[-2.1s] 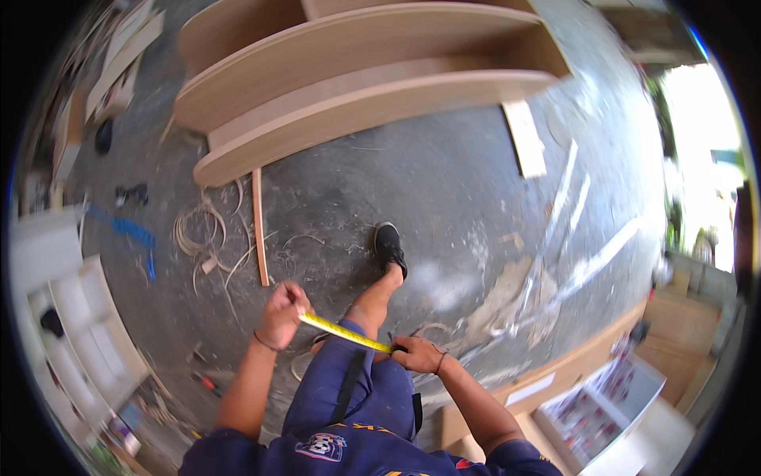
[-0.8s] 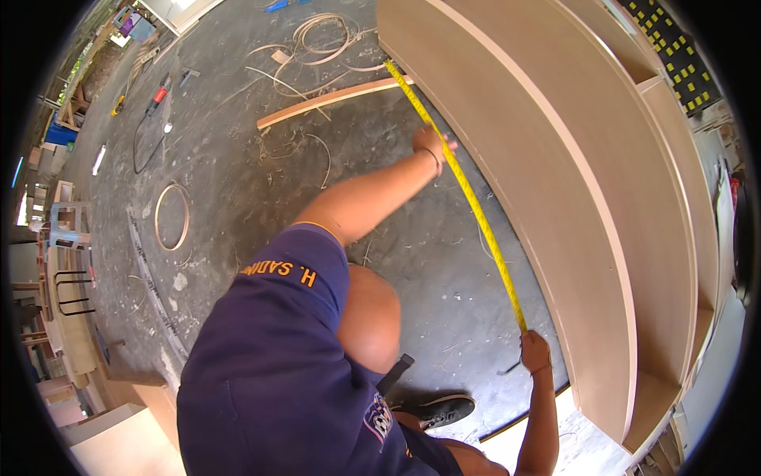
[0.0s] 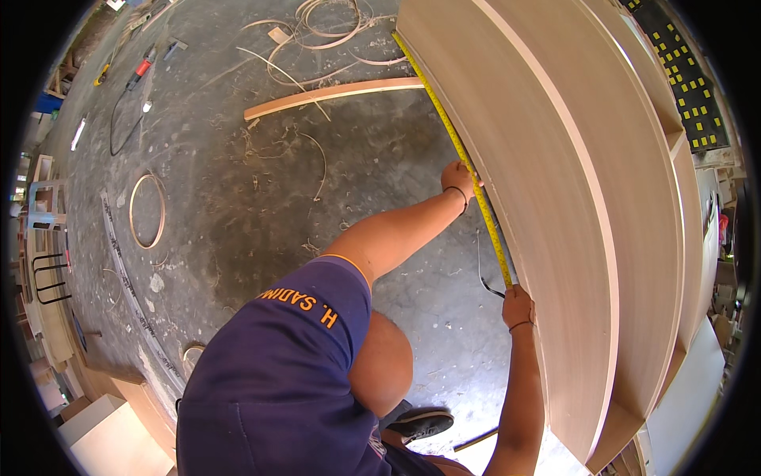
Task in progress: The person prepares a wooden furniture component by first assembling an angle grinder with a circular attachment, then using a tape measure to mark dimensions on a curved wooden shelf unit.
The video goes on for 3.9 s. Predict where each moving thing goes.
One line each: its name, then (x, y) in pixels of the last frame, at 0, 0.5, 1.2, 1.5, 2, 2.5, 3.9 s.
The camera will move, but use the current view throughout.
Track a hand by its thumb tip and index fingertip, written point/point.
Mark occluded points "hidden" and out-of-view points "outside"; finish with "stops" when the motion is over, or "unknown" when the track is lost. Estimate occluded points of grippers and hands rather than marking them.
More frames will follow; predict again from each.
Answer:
yellow tape measure with black case: (476, 188) (479, 189) (479, 187) (479, 186) (485, 189) (490, 195) (532, 427)
left hand: (465, 162)/(471, 166) (469, 163)/(476, 166) (466, 163)/(475, 169) (467, 158)/(475, 163) (475, 164)/(483, 169) (497, 204)/(504, 215) (521, 394)/(510, 385)
right hand: (510, 287)/(508, 291) (513, 289)/(511, 293) (513, 292)/(511, 295) (513, 288)/(513, 293) (519, 297)/(518, 301) (504, 314)/(497, 321) (538, 444)/(544, 435)

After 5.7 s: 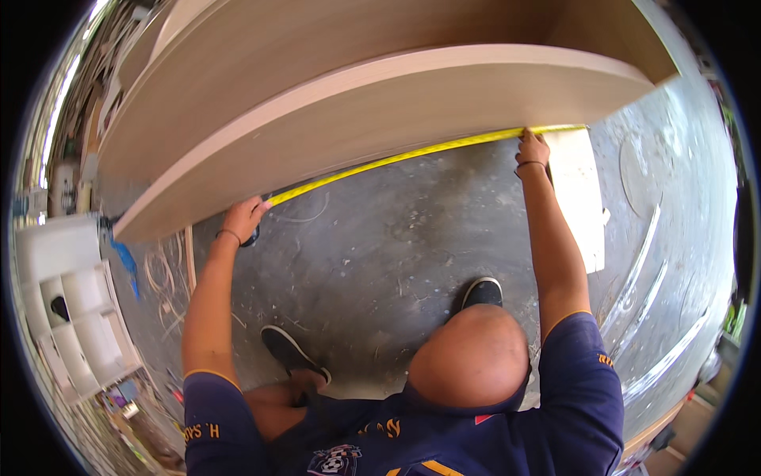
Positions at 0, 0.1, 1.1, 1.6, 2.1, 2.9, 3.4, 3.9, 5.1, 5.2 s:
yellow tape measure with black case: (380, 163) (366, 168) (286, 193) (265, 202) (231, 215) (212, 213) stops
left hand: (268, 207)/(260, 215) (261, 210)/(254, 217) (226, 219)/(223, 223) (221, 223)/(216, 229) (186, 242)/(184, 247) (174, 236)/(175, 240) (181, 233)/(182, 232) (175, 238)/(178, 238) stops
right hand: (525, 124)/(521, 131) (518, 122)/(515, 128) (351, 192)/(360, 193) (329, 173)/(329, 180) (347, 160)/(349, 161) (311, 165)/(310, 166) (294, 169)/(292, 172) stops

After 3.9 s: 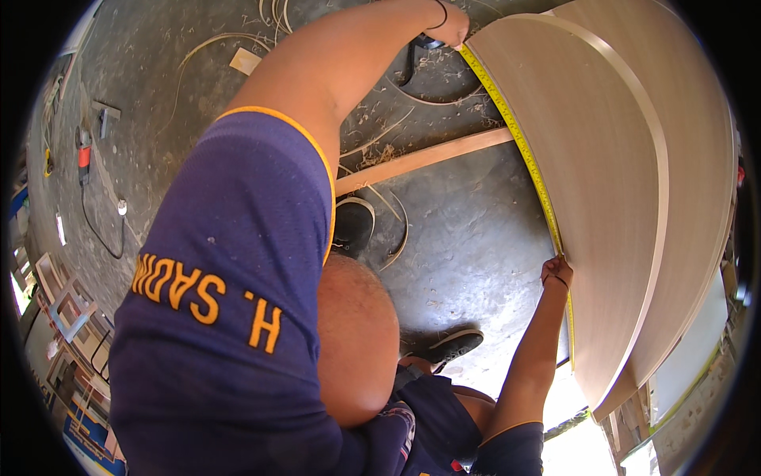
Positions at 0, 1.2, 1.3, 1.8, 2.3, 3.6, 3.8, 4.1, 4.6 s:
right hand: (563, 255)/(560, 251) (562, 257)/(560, 252) (563, 258)/(560, 253) (563, 257)/(560, 253) (564, 257)/(561, 253) (563, 257)/(561, 252) (562, 257)/(561, 252) (539, 253)/(544, 247) (522, 232)/(527, 219)

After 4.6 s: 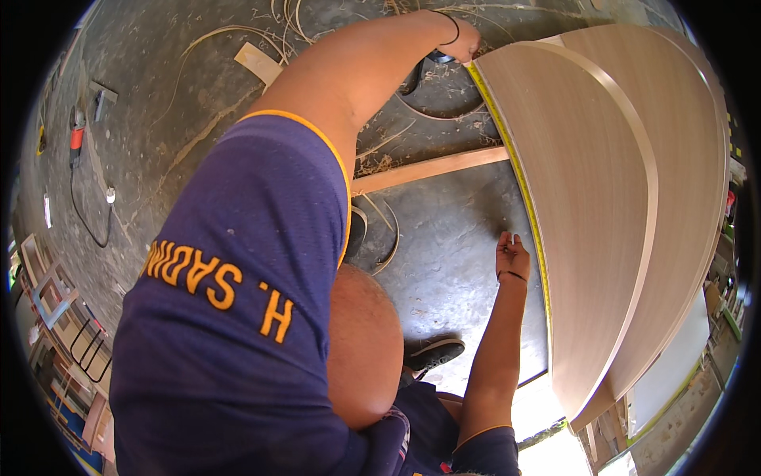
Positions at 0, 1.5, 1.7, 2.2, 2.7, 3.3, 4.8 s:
yellow tape measure with black case: (507, 140) (506, 137) (507, 137) (475, 146) (376, 270) (387, 315) (398, 321)
small dark pencil: (511, 240) (512, 232) (513, 240) (498, 244) (452, 233) (389, 185) (396, 187)
left hand: (465, 64)/(455, 59) (462, 64)/(455, 58) (464, 64)/(457, 59) (423, 84)/(418, 84) (343, 242)/(335, 238) (365, 301)/(359, 297) (365, 299)/(360, 297)
right hand: (509, 247)/(514, 233) (511, 235)/(515, 224) (520, 236)/(520, 228) (501, 246)/(501, 236) (455, 227)/(454, 209) (383, 186)/(389, 181) (390, 185)/(391, 181)

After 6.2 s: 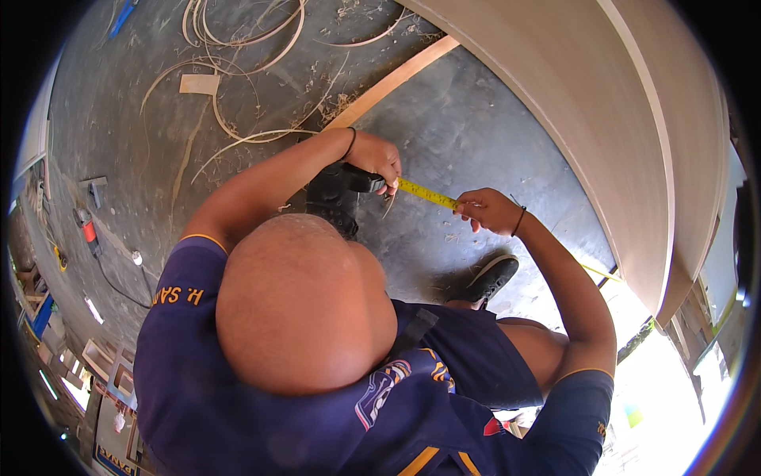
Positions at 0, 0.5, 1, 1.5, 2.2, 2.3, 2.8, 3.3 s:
yellow tape measure with black case: (422, 193) (421, 183) (425, 185) (420, 196) (456, 202) (459, 191) (502, 209) (534, 219)
left hand: (393, 190)/(385, 196) (370, 183)/(372, 185) (380, 175)/(373, 185) (388, 207)/(393, 192) (415, 209)/(438, 177) (414, 194)/(444, 163) (453, 189)/(489, 162) (515, 223)/(538, 197)
right hand: (460, 209)/(458, 217) (485, 212)/(483, 221) (492, 217)/(490, 225) (464, 217)/(461, 224) (497, 228)/(493, 231) (510, 230)/(506, 234) (523, 242)/(516, 237) (537, 244)/(530, 239)

